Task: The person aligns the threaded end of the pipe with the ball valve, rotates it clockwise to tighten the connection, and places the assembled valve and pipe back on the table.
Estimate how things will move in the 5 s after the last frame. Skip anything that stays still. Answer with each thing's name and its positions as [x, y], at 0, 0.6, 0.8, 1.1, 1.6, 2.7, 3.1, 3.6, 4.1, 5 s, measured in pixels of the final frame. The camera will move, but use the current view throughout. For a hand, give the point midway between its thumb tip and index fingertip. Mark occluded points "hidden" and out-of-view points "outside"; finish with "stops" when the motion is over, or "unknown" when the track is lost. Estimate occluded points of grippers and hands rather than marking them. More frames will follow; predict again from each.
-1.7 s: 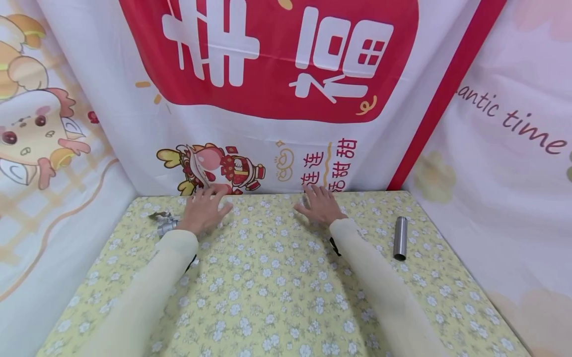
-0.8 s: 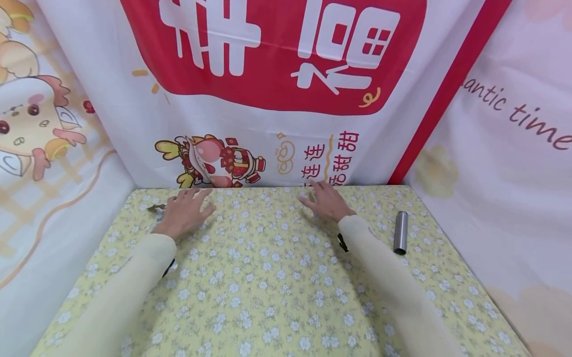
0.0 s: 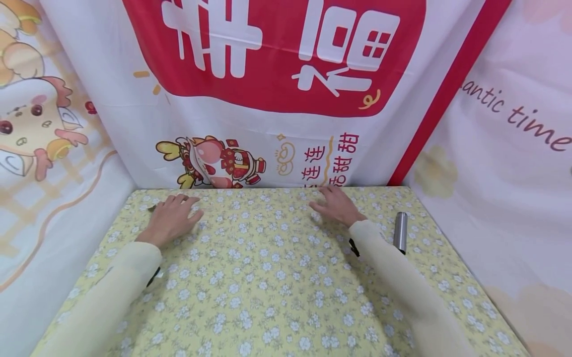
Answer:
metal ball valve with lever handle: [153, 209] [164, 214] [169, 216] [175, 219] [169, 220] [165, 221] stops
threaded steel pipe: [401, 232] [401, 232] [401, 232] [401, 232] [401, 232] [401, 232] [401, 232] [393, 242] [399, 238] [399, 237]
left hand: [196, 205] [187, 208] [183, 209] [178, 211] [172, 212] [170, 216] stops
right hand: [309, 196] [317, 203] [320, 205] [325, 206] [336, 209] [365, 216] [373, 220] [383, 222] [401, 226] [404, 230]

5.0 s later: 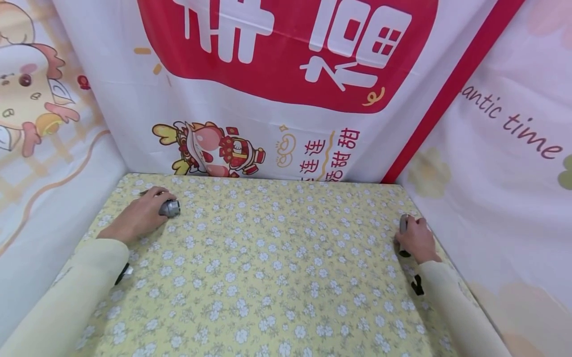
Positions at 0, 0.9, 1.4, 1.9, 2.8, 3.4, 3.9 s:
metal ball valve with lever handle: [168, 208] [174, 204] [179, 203] [189, 205] [204, 213] [207, 216] [214, 224]
threaded steel pipe: [404, 233] [415, 227] [414, 222] [410, 215] [396, 216] [388, 217] [377, 218]
left hand: [168, 207] [177, 203] [182, 202] [193, 203] [209, 211] [210, 212] [217, 219]
right hand: [398, 227] [404, 227] [404, 221] [397, 214] [383, 217] [374, 218] [363, 220]

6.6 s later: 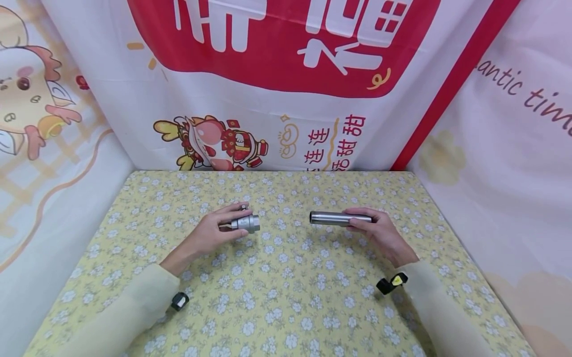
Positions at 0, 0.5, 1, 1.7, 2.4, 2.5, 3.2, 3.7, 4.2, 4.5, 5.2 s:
metal ball valve with lever handle: [243, 224] [247, 225] [250, 226] [256, 227] [259, 228] [260, 228] [263, 229] stops
threaded steel pipe: [341, 219] [336, 220] [333, 220] [328, 223] [324, 225] [324, 225] [320, 227] [318, 228] [316, 229] stops
left hand: [246, 221] [248, 222] [251, 224] [257, 225] [261, 226] [262, 227] [265, 228] stops
right hand: [342, 214] [338, 215] [335, 216] [330, 218] [326, 219] [325, 220] [322, 222] [319, 222] [317, 223] stops

